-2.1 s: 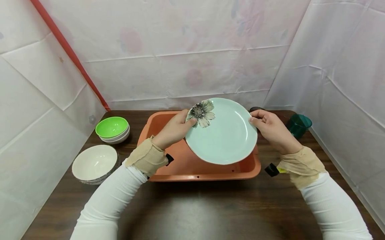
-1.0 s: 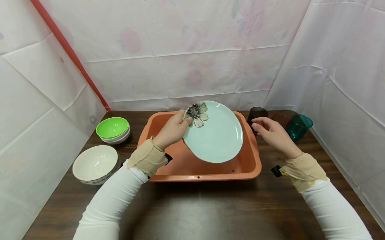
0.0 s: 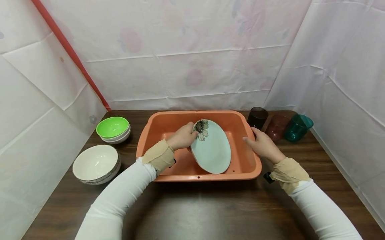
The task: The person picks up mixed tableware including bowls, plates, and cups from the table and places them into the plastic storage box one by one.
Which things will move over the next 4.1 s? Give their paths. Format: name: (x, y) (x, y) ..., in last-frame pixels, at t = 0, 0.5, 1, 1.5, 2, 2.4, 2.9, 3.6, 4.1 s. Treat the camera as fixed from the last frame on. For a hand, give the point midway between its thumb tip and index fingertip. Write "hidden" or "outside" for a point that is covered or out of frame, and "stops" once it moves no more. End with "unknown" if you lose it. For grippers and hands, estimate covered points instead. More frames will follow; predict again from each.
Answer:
pale green plate with flower print: (211, 147) (211, 148) (214, 149) (215, 149) (214, 152) stops
left hand: (192, 129) (192, 131) (193, 132) (194, 134) (191, 142) (188, 143) (189, 148) (191, 146) (192, 141)

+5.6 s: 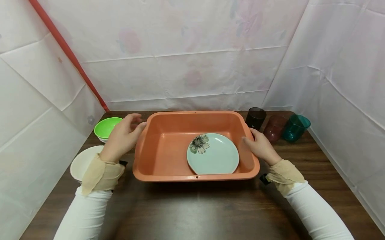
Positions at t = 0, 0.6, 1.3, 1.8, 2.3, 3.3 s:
white bowl with thin dark rim: (85, 161) (85, 161) (85, 161) (95, 164) (95, 164) (100, 144)
left hand: (138, 119) (88, 133) (74, 158) (72, 162) (69, 163) (75, 143)

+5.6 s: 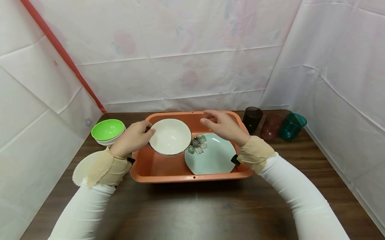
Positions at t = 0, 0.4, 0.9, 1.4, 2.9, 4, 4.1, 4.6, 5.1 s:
white bowl with thin dark rim: hidden (178, 139) (181, 140) (183, 141) (207, 142) (212, 148) stops

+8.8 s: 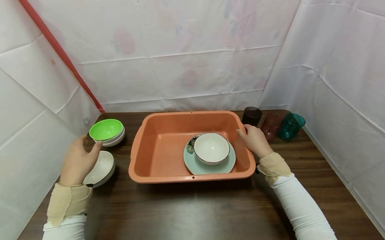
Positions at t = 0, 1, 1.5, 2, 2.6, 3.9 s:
white bowl with speckled rim: (102, 168) (102, 168) (95, 170) (99, 168) (97, 157) hidden

